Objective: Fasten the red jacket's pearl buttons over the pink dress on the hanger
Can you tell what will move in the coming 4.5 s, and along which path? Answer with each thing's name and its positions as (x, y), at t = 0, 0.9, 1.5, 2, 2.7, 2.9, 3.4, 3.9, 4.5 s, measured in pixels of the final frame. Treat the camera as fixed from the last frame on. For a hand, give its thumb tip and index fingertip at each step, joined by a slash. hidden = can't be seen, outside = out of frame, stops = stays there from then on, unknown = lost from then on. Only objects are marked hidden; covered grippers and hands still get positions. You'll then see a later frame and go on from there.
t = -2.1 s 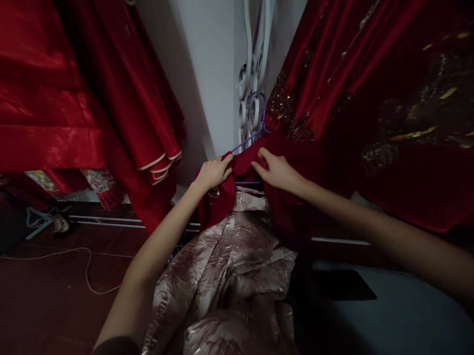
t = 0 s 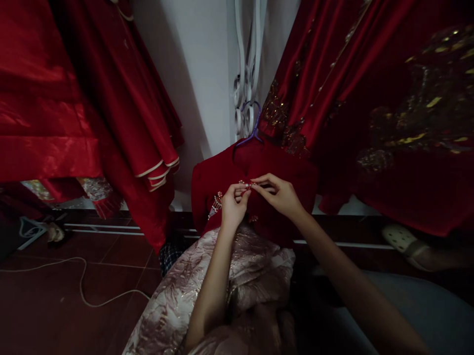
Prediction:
left hand: (251, 192)/(247, 188) (252, 190)/(251, 189) (254, 191)/(255, 190) (250, 203)/(249, 193) (233, 211)/(232, 204) (234, 218)/(236, 213) (220, 207)/(218, 197) (223, 203)/(221, 196) (224, 200)/(220, 196)
right hand: (256, 187)/(252, 183) (256, 184)/(251, 179) (252, 188)/(255, 180) (257, 213)/(259, 209) (249, 213)/(254, 209) (238, 220)/(242, 207) (242, 217)/(240, 211) (230, 200)/(231, 197) (229, 197)/(229, 194)

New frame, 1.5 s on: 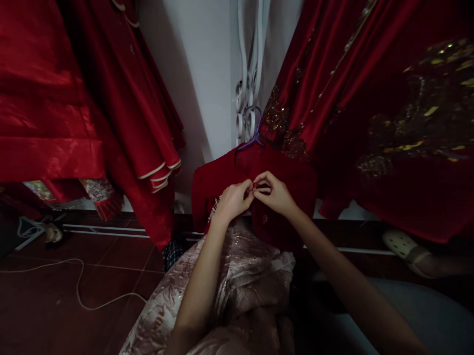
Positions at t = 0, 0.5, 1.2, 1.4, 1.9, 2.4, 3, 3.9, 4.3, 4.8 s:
left hand: (255, 195)/(256, 193) (251, 206)/(250, 196) (234, 213)/(233, 207) (235, 221)/(237, 216) (221, 210)/(219, 200) (224, 206)/(222, 198) (225, 203)/(221, 198) (218, 212)/(221, 209) (221, 224)/(218, 221) (236, 233)/(236, 225)
right hand: (253, 191)/(256, 183) (258, 216)/(259, 212) (250, 216)/(255, 212) (238, 223)/(243, 210) (242, 220)/(241, 214) (231, 203)/(231, 199) (229, 200)/(230, 196) (250, 216)/(245, 217) (242, 226)/(239, 218) (248, 223)/(248, 221)

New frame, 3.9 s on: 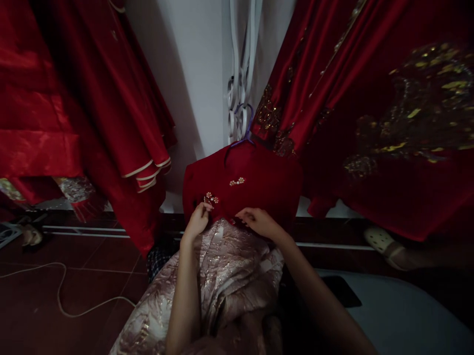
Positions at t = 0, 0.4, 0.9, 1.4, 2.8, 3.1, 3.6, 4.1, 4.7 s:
left hand: (208, 213)/(212, 210) (211, 225)/(209, 222) (227, 234)/(227, 226) (225, 231)/(224, 227) (229, 230)/(223, 227) (230, 229)/(225, 227) (227, 232)/(224, 228) (228, 231)/(223, 229) (230, 229)/(225, 227)
right hand: (241, 217)/(235, 217) (232, 226)/(230, 219) (238, 224)/(238, 221) (228, 224)/(229, 221) (235, 226)/(233, 219) (236, 227)/(231, 219) (234, 227)/(230, 221) (231, 228)/(229, 222) (231, 225)/(231, 220)

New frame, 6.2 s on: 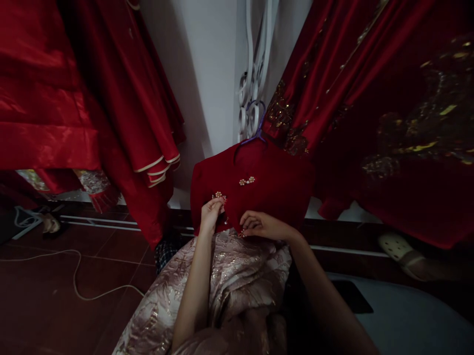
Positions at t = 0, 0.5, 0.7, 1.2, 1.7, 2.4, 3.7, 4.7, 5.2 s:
red jacket with pearl buttons: (253, 185) (256, 186) (257, 186) (259, 186) (261, 187) (263, 165) (212, 206) stops
pink brocade dress: (227, 281) (227, 281) (227, 281) (227, 281) (227, 281) (227, 281) (234, 261) (234, 263) (234, 258)
left hand: (224, 202)/(223, 200) (252, 184)/(250, 180) (254, 183)/(252, 181) (254, 183)/(253, 183) (247, 181)/(249, 176) (219, 188)/(212, 194) (206, 169)/(205, 167) (208, 168)/(209, 166) (200, 177)/(200, 180)
right hand: (245, 237)/(242, 226) (268, 244)/(262, 232) (267, 243)/(261, 232) (263, 241)/(258, 230) (256, 173)/(255, 164) (284, 161)/(294, 166) (306, 165)/(302, 164) (303, 160)/(300, 160) (319, 172)/(315, 172)

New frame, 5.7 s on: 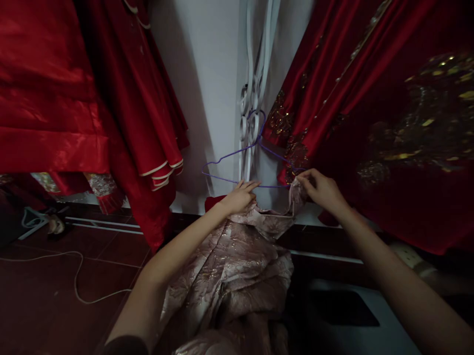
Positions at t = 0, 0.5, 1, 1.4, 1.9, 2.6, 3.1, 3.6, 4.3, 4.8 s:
left hand: (257, 204)/(254, 203) (256, 207)/(257, 206) (262, 209)/(264, 209) (213, 178)/(217, 178) (195, 181)/(197, 180) (200, 174)/(202, 174) (195, 178)/(198, 177) (195, 176)/(197, 175) (193, 179)/(195, 177) (208, 168)/(210, 167)
right hand: (300, 180)/(299, 179) (329, 182)/(329, 180) (305, 167)/(303, 164) (297, 165)/(295, 161) (298, 164)/(298, 161) (298, 164)/(298, 162) (298, 163)/(299, 162) (299, 163)/(300, 162) (299, 163)/(299, 161) (294, 165)/(296, 163)

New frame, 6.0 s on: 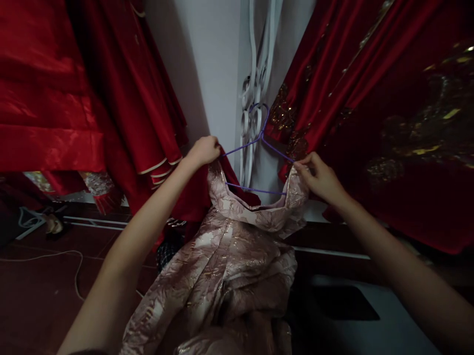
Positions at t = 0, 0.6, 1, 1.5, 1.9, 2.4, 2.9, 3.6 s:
red jacket with pearl buttons: (236, 183) (217, 187) (213, 189) (236, 179) (251, 175) (262, 178) (263, 178) (265, 176)
left hand: (220, 149)/(219, 150) (231, 151)/(223, 159) (227, 153)/(221, 159) (222, 162)/(215, 167) (226, 166)/(221, 171) (226, 170)/(224, 172) (226, 168)/(224, 170) (236, 163)/(233, 166)
right hand: (297, 167)/(301, 168) (261, 185)/(256, 189) (254, 186)/(251, 193) (262, 181)/(263, 177) (322, 166)/(317, 160) (327, 182)/(320, 174) (306, 158)/(308, 157) (268, 177)/(264, 171)

